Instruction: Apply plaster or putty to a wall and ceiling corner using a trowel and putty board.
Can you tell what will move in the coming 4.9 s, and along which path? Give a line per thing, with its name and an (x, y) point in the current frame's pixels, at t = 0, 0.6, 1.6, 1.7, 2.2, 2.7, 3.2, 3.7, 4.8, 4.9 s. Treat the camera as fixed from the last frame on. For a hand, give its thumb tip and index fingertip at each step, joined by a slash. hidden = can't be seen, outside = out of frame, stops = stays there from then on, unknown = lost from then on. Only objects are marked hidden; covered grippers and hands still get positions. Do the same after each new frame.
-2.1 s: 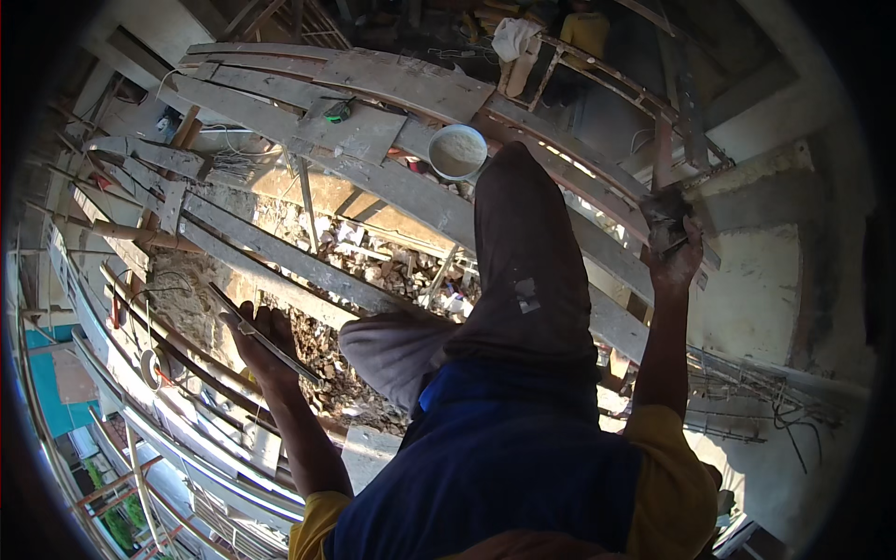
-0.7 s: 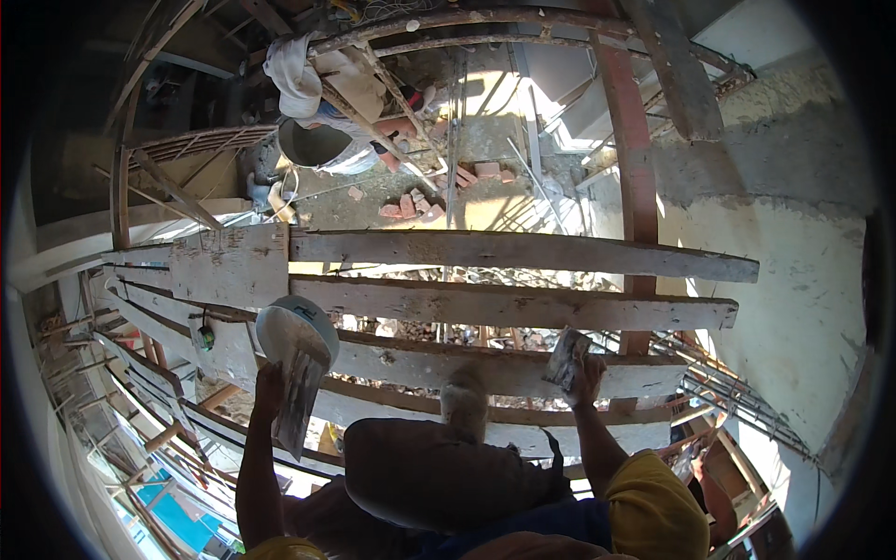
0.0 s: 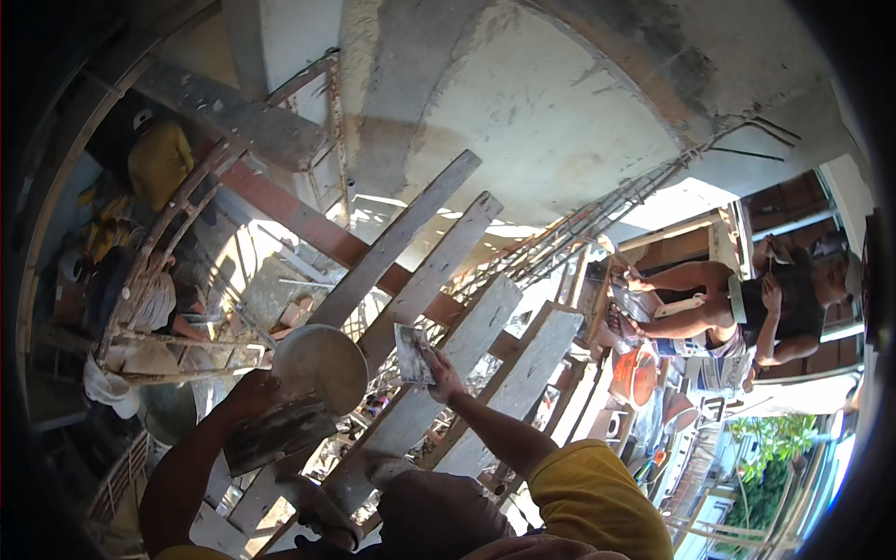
large rectangular metal putty board: (280, 434) (372, 386) (404, 434) (409, 434) (486, 364) (549, 364) (548, 402) (512, 419) (519, 444) (521, 442)
small metal putty scraper: (413, 354) (511, 370) (509, 382) (512, 382) (602, 432) (564, 413) (551, 500) (592, 441) (580, 435) (577, 436)
small white tub of putty: (319, 370) (413, 343) (469, 373) (471, 373) (577, 419) (577, 423) (577, 423) (577, 423) (577, 437) (577, 438)
left hand: (279, 383)/(274, 389) (374, 356)/(363, 354) (425, 390)/(406, 386) (435, 384)/(413, 383) (515, 335)/(489, 336) (569, 335)/(545, 332) (577, 392)/(547, 383) (551, 413)/(534, 406) (555, 431)/(543, 420) (556, 434)/(552, 414)
right hand: (423, 374)/(422, 343) (503, 396)/(495, 385) (494, 388)/(496, 375) (496, 388)/(499, 375) (589, 440)/(584, 434) (553, 433)/(568, 414) (558, 508)/(553, 511) (588, 448)/(593, 446) (576, 443)/(578, 438) (573, 444)/(574, 439)

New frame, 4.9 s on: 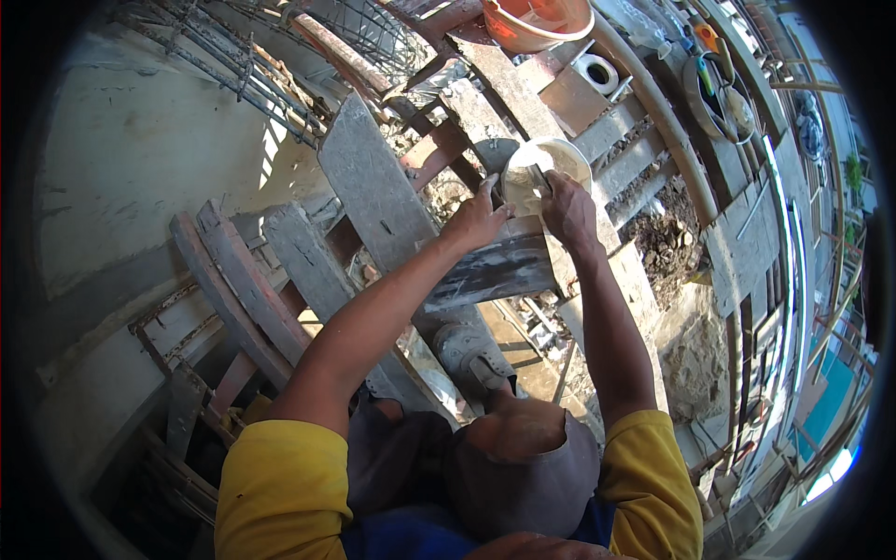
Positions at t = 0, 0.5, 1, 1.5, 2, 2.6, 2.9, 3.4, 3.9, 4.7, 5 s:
large rectangular metal putty board: (489, 266) (475, 225) (415, 208) stops
small metal putty scraper: (539, 181) (563, 177) (559, 190) stops
clear plastic cup: hidden hidden (568, 25) (534, 10) (528, 25) outside (577, 95) (587, 164) (596, 160) (593, 138) (574, 26)
left hand: (514, 206)/(492, 182) (484, 173)/(455, 169) (418, 180)/(395, 171) (423, 185)/(400, 180) (426, 183)/(403, 177) (420, 181)/(399, 175) (416, 173)/(393, 166) stops
right hand: (551, 189)/(548, 177) (568, 184)/(577, 179) (553, 21)/(559, 21) (533, 19)/(538, 27) (525, 22)/(532, 22) (561, 14)/(560, 5) (607, 113)/(608, 107) (609, 180)/(612, 179) (610, 182)/(614, 178) (610, 160)/(617, 159) (584, 43)/(584, 26)

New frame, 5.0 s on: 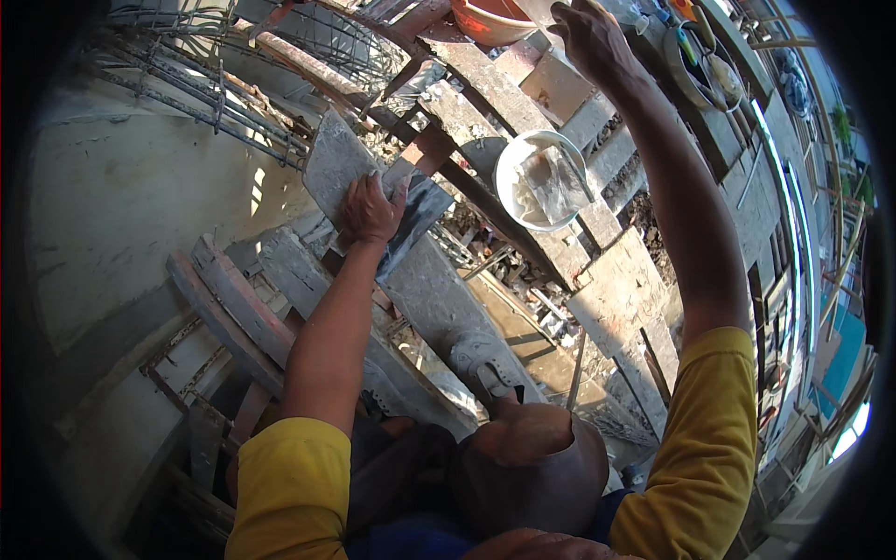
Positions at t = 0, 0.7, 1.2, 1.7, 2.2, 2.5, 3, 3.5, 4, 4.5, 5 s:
large rectangular metal putty board: (405, 217) (397, 216) (460, 241) (493, 260) (493, 287) (497, 294) (503, 292) (511, 292) stops
small metal putty scraper: (553, 183) (547, 179) (597, 197) (606, 225) (567, 198) (553, 210) (542, 211) (531, 205) (540, 198) (531, 206) (536, 208)
left hand: (401, 182)/(376, 173) (395, 178)/(370, 171) (488, 189)/(470, 182) (517, 206)/(478, 190) (519, 228)/(498, 213) (515, 230)/(490, 208) stops
right hand: (557, 27)/(554, 9) (555, 178)/(580, 156) (595, 193)/(601, 192) (607, 225)/(614, 221) (585, 204)/(579, 193) (570, 207)/(560, 198) (558, 211)/(546, 203) (551, 205)/(540, 201) (556, 196)/(541, 193) (543, 204)/(531, 202) (549, 197)/(540, 200)

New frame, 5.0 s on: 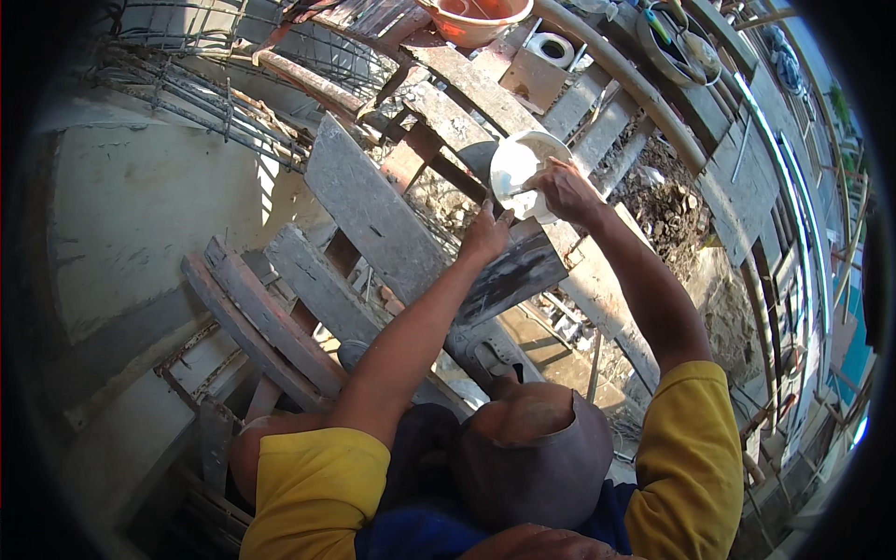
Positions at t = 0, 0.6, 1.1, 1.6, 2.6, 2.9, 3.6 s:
large rectangular metal putty board: (511, 273) (527, 269) (489, 235) (499, 209) (112, 163) (108, 229) (138, 269)
small metal putty scraper: (525, 188) (531, 186) (572, 176) (545, 197) (366, 64) (287, 167) hidden
left hand: (511, 213)/(489, 192) (518, 207)/(498, 195) (442, 184)/(469, 204) (475, 157)/(517, 163) (66, 172)/(90, 143) (121, 294)/(99, 258) (105, 296)/(122, 264)
right hand: (538, 177)/(531, 182) (550, 185)/(540, 183) (571, 175)/(566, 167) (548, 224)/(540, 197) (395, 14)/(374, 20) (338, 126)/(316, 120) unknown

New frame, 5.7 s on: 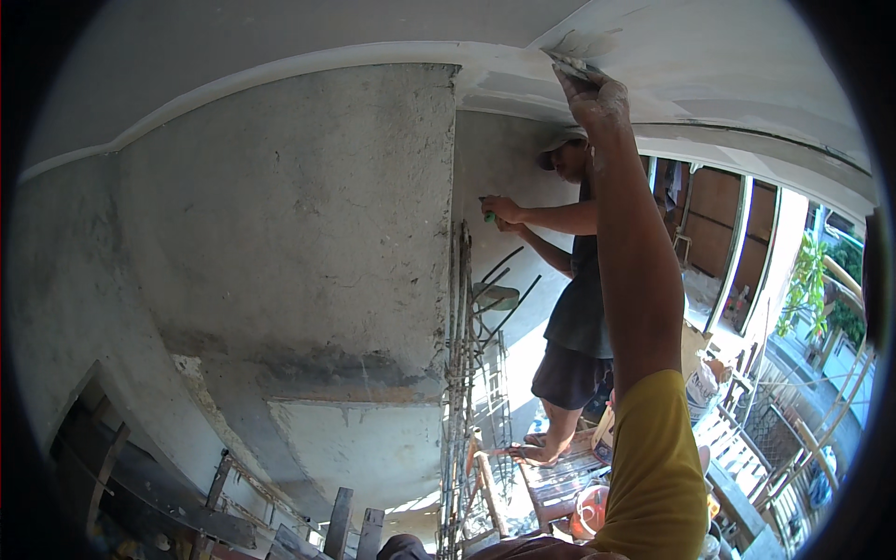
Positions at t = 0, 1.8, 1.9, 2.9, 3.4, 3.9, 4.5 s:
large rectangular metal putty board: hidden (459, 542) (458, 532) (320, 530) (320, 544) (314, 550) (316, 553)
small metal putty scraper: (575, 67) (487, 549) (476, 539) (725, 15) (762, 28) (765, 32) (632, 37)
left hand: outside (426, 501)/(462, 500) (430, 494)/(467, 492) (288, 515)/(315, 508) (300, 530)/(319, 520) (291, 540)/(309, 533) (296, 540)/(316, 532)
right hand: (589, 71)/(578, 62) (528, 541)/(514, 526) (514, 538)/(494, 524) (704, 37)/outside (747, 56)/(773, 13) (733, 49)/(764, 13) (628, 74)/(638, 31)

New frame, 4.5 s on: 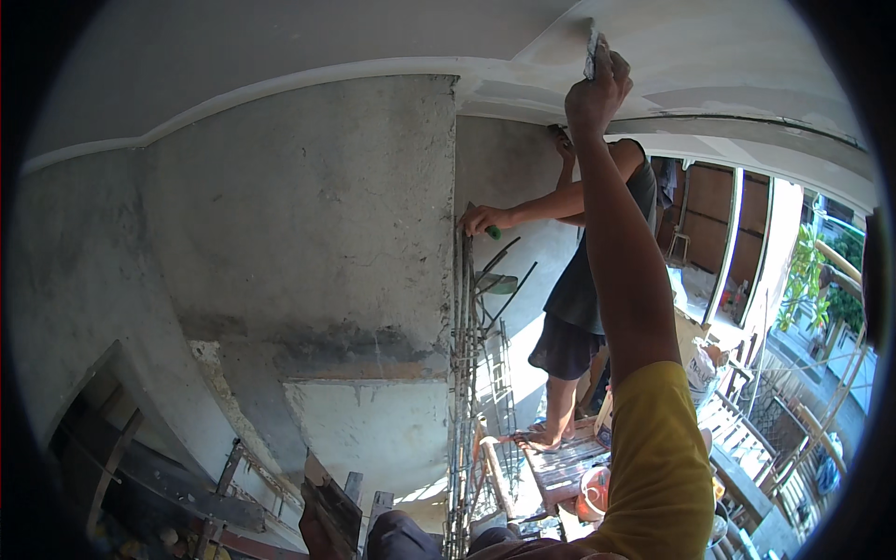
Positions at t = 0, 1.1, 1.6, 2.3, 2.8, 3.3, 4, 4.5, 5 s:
large rectangular metal putty board: (332, 503) (489, 454) (424, 470) (378, 465) (387, 462) (415, 457) (404, 458) (383, 458) (413, 455)
small metal putty scraper: (591, 49) (521, 463) hidden (779, 53) (761, 66) (775, 76) (812, 120) (672, 75) hidden
left hand: (314, 489)/(333, 482) (463, 492)/(461, 467) (408, 471)/(384, 455) (362, 465)/(331, 451) (366, 462)/(334, 447) (385, 461)/(358, 441) (379, 461)/(353, 439) (363, 459)/(328, 445) (384, 460)/(357, 440)
right hand: (591, 79)/(595, 44) (534, 452)/(515, 439) (804, 89)/(802, 84) (759, 46)/(769, 38) (734, 44)/(744, 44) (790, 79)/(779, 66) (813, 118)/(815, 111) (662, 80)/(666, 74) unknown

